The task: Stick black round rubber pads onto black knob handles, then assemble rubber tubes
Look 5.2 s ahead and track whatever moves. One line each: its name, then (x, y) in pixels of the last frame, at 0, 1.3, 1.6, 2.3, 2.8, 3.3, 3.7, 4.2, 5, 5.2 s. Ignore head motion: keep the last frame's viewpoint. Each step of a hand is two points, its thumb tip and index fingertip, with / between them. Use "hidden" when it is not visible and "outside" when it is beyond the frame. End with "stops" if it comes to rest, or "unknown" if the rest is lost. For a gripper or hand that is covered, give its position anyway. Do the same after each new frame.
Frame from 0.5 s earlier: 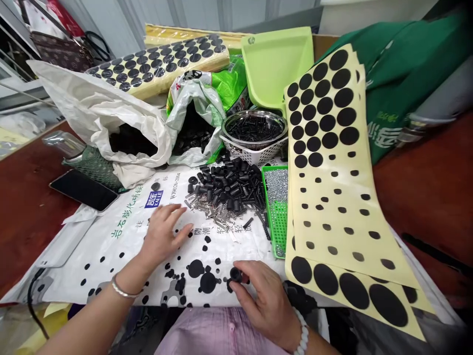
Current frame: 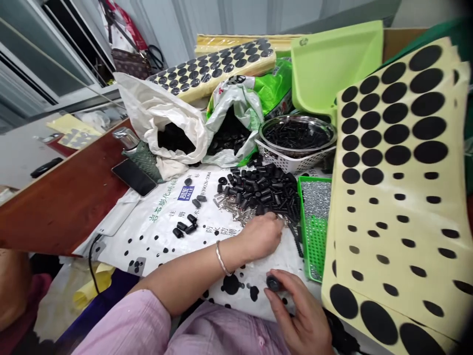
black cylindrical knob handle: (274, 284) (252, 267) (245, 264) (232, 267) (210, 261) (205, 256) (193, 236) (173, 219) hidden hidden
black cylindrical knob handle: hidden hidden hidden hidden hidden hidden hidden hidden (240, 197) (248, 224)
thin black rubber tube: hidden hidden hidden hidden hidden hidden hidden hidden (273, 235) (283, 237)
left hand: (278, 231)/(281, 231) (242, 259)/(241, 262) (236, 258)/(235, 262) (221, 268)/(221, 269) (208, 250)/(206, 261) (198, 251)/(200, 260) (186, 237)/(189, 229) (177, 216)/(176, 212) (241, 202)/(243, 193) (249, 228)/(253, 218)
right hand: (272, 292)/(271, 274) (259, 276)/(251, 257) (250, 271)/(241, 257) (232, 273)/(229, 265) (223, 271)/(205, 253) (205, 261)/(201, 252) (204, 246)/(203, 231) (290, 226)/(293, 230) (277, 243)/(273, 226) (284, 243)/(282, 230)

